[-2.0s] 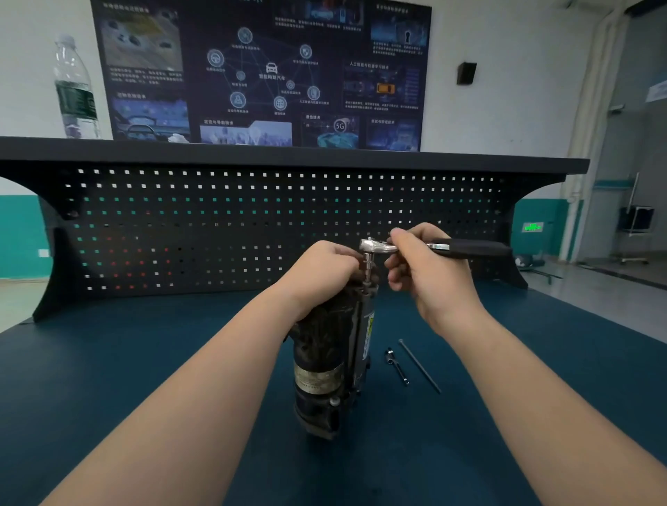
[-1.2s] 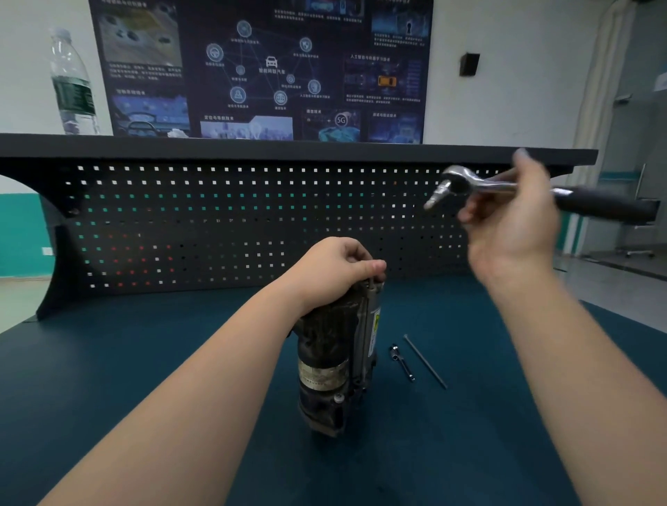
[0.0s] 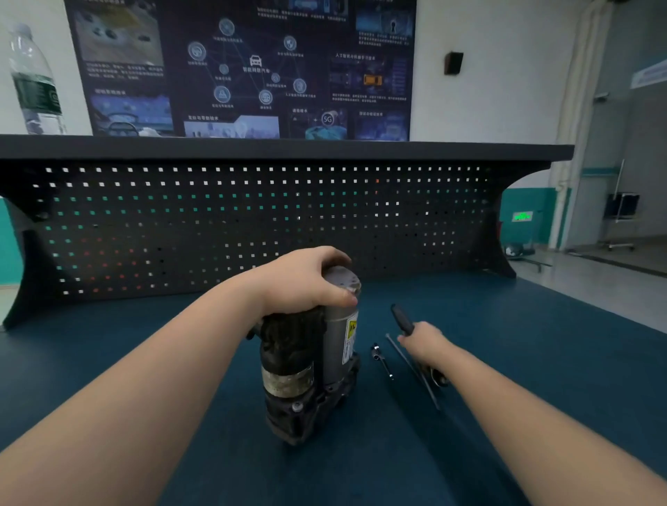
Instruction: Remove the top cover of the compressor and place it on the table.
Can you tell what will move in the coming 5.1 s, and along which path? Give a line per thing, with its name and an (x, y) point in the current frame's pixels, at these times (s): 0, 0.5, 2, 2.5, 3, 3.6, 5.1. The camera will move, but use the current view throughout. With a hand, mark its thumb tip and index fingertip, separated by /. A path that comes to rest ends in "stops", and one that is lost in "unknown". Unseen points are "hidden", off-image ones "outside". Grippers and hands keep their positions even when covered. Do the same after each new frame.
black and silver air compressor: (308, 357) (306, 355) (304, 346) (306, 351) (303, 354) (303, 352) (295, 342)
black-handled ratchet wrench: (419, 344) (409, 335) (380, 327) (345, 270) (342, 270) (340, 264) (302, 270)
long steel bolt: (407, 309) (423, 364) hidden (402, 359) stops
round gray metal top cover: (342, 280) (339, 287) (325, 281) (318, 279) (313, 281) (313, 283) (304, 290)
left hand: (355, 298)/(355, 262) (341, 305)/(364, 278) (332, 322)/(312, 261) (336, 326)/(287, 283) (336, 329)/(290, 289) (333, 327)/(299, 289) (362, 327)/(287, 312)
right hand: (397, 335)/(404, 337) (393, 330)/(405, 332) (323, 333)/(341, 283) (304, 310)/(308, 275) (302, 313)/(301, 266) (302, 306)/(303, 279) (278, 301)/(319, 289)

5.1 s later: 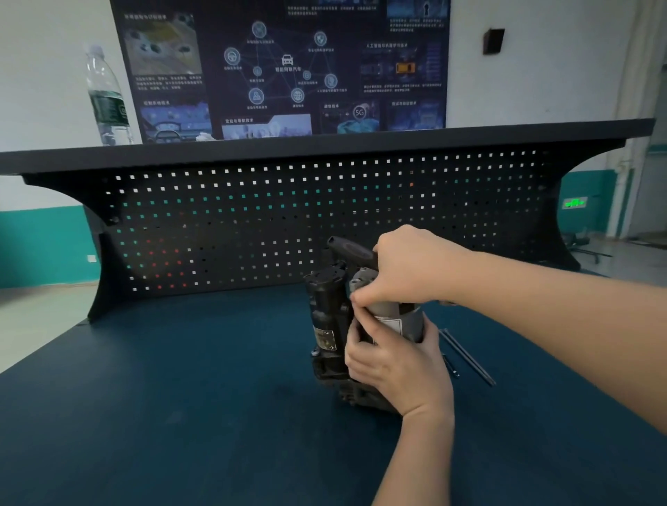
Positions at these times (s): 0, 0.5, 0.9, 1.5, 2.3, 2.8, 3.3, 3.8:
black and silver air compressor: (363, 336) (368, 335) (372, 343) (380, 349) (361, 371) (364, 372) (366, 369) (360, 373)
black-handled ratchet wrench: (380, 264) (380, 263) (403, 248) (406, 260) (443, 329) (429, 388) (429, 398) (435, 404)
round gray metal top cover: (377, 284) (378, 283) (375, 281) (355, 280) (338, 288) stops
small chrome bit socket: hidden hidden hidden hidden (455, 376) (414, 350) (413, 352) hidden
left hand: (429, 322)/(353, 306) (434, 321)/(354, 305) (426, 320)/(347, 302) (403, 307)/(329, 296) (388, 324)/(305, 303) (388, 325)/(309, 304) (387, 319)/(313, 298) (393, 327)/(328, 294)
right hand: (350, 295)/(389, 284) (351, 288)/(390, 279) (340, 259)/(401, 273) (371, 254)/(391, 270) (412, 302)/(421, 343) (418, 391)/(406, 379) (427, 379)/(404, 378) (380, 284)/(366, 253)

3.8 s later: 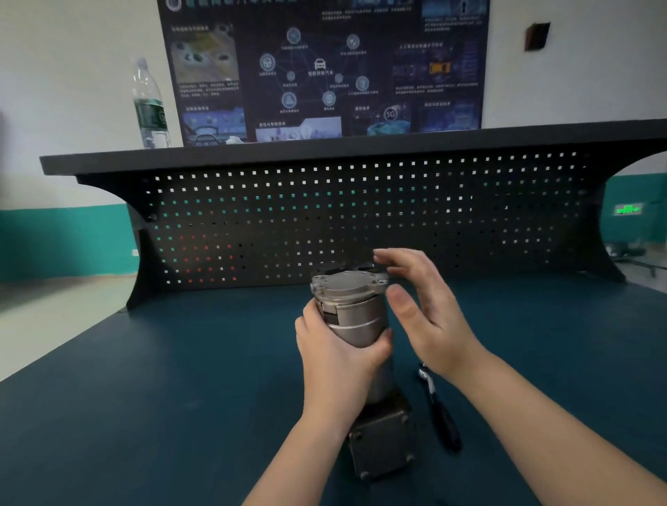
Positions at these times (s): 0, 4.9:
round gray metal top cover: (349, 284) (347, 196)
right hand: (385, 285)/(373, 254) (364, 235)/(335, 183)

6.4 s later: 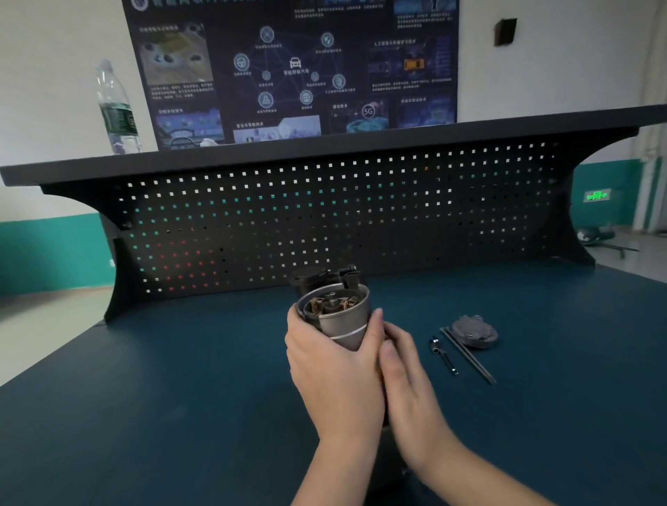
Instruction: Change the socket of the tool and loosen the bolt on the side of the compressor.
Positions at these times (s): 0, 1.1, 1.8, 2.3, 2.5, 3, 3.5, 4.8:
black and silver air compressor: (352, 370) (322, 366) (354, 359) (366, 360) (367, 362) (379, 375) (380, 338) (380, 354)
black-handled ratchet wrench: (397, 413) (397, 413) (419, 404) (427, 400) (425, 406) (452, 344) (500, 383) (493, 370)
small chrome bit socket: hidden hidden hidden (407, 350) (407, 351) (411, 285) hidden (461, 335)
left hand: (384, 311)/(317, 297) (285, 329)/(258, 280) (353, 334)/(305, 260) (388, 313)/(372, 282) (395, 310)/(348, 228) (410, 326)/(403, 298) (402, 387)/(420, 373) (442, 388)/(398, 323)
right hand: (378, 346)/(364, 324) (357, 370)/(345, 325) (371, 317)/(349, 313) (404, 362)/(427, 369) (417, 376)/(420, 371) (422, 308)/(430, 311) (431, 383)/(438, 369) (457, 326)/(441, 353)

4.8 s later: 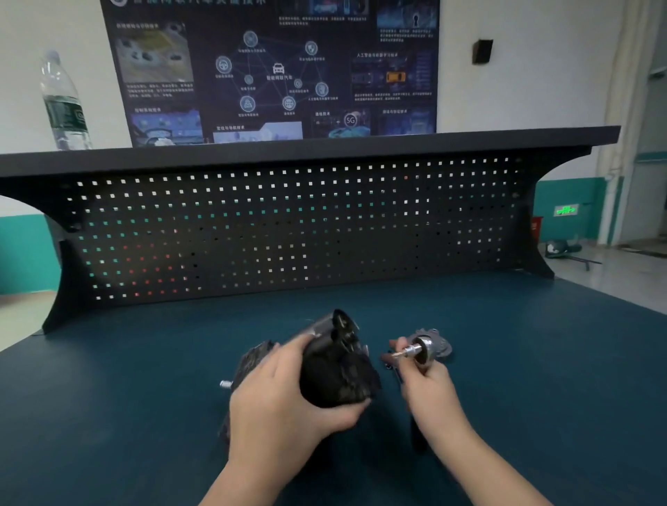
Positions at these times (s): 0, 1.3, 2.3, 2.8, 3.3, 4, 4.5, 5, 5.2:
black and silver air compressor: (307, 376) (151, 409) (146, 411) (158, 399) (183, 430) (209, 435) (208, 471) (211, 479) (217, 457)
black-handled ratchet wrench: (420, 394) (235, 377) (296, 469) outside (320, 465) (339, 455) (339, 483) (347, 478) (341, 489)
small chrome bit socket: (404, 352) (235, 323) (296, 377) (235, 423) (275, 396) (275, 421) (275, 443) (275, 427) (295, 397)
left hand: (368, 414)/(331, 341) (157, 395)/(98, 292) (170, 403)/(181, 325) (122, 416)/(118, 364) (175, 481)/(137, 442) (216, 490)/(165, 455) (215, 368)/(234, 371) (241, 387)/(261, 386) (295, 405)/(314, 387)
right hand: (397, 343)/(384, 371) (198, 312)/(196, 341) (283, 391)/(289, 421) (207, 440)/(202, 468) (268, 416)/(276, 434) (318, 421)/(313, 418) (301, 481)/(289, 465) (304, 463)/(289, 461) (325, 395)/(305, 432)

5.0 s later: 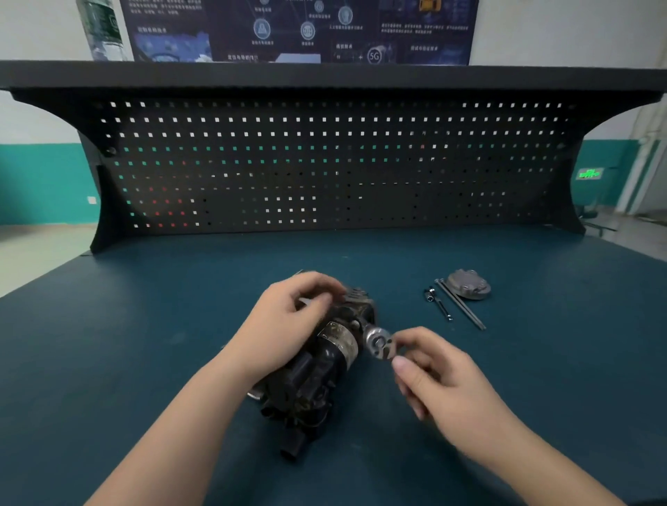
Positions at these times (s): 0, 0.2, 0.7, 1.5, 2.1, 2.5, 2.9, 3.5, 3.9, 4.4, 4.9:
black and silver air compressor: (311, 363) (314, 348) stops
black-handled ratchet wrench: (427, 370) (431, 374) (498, 314) (446, 305) (475, 303) (476, 300) (475, 302) (481, 305) (469, 311) (483, 303) (474, 308)
small chrome bit socket: (365, 327) (388, 302) (474, 258) (422, 312) (435, 297) (427, 307) (415, 300) (426, 311) (410, 311) (425, 306) (418, 311)
chrome socket extension bar: (438, 304) (438, 304) (438, 304) (433, 293) (464, 267) (457, 267) (453, 267) (457, 271) (445, 276) (457, 269) (446, 275)
left hand: (330, 294)/(352, 292) (389, 307)/(403, 295) (473, 254)/(472, 254) (420, 303)/(417, 308) (438, 301)/(435, 300) (433, 308)/(441, 304) (419, 304)/(433, 294) (429, 313)/(438, 306) (416, 312)/(423, 304) (423, 308)/(445, 315) (417, 312)/(436, 320)
right hand: (390, 357)/(383, 352) (421, 299)/(399, 329) (490, 252)/(478, 266) (439, 305)/(443, 296) (456, 268)/(460, 272) (447, 260)/(452, 270) (445, 260)/(449, 268) (447, 267)/(453, 279) (444, 277)/(436, 280) (454, 272)/(450, 268) (439, 283)/(441, 281)

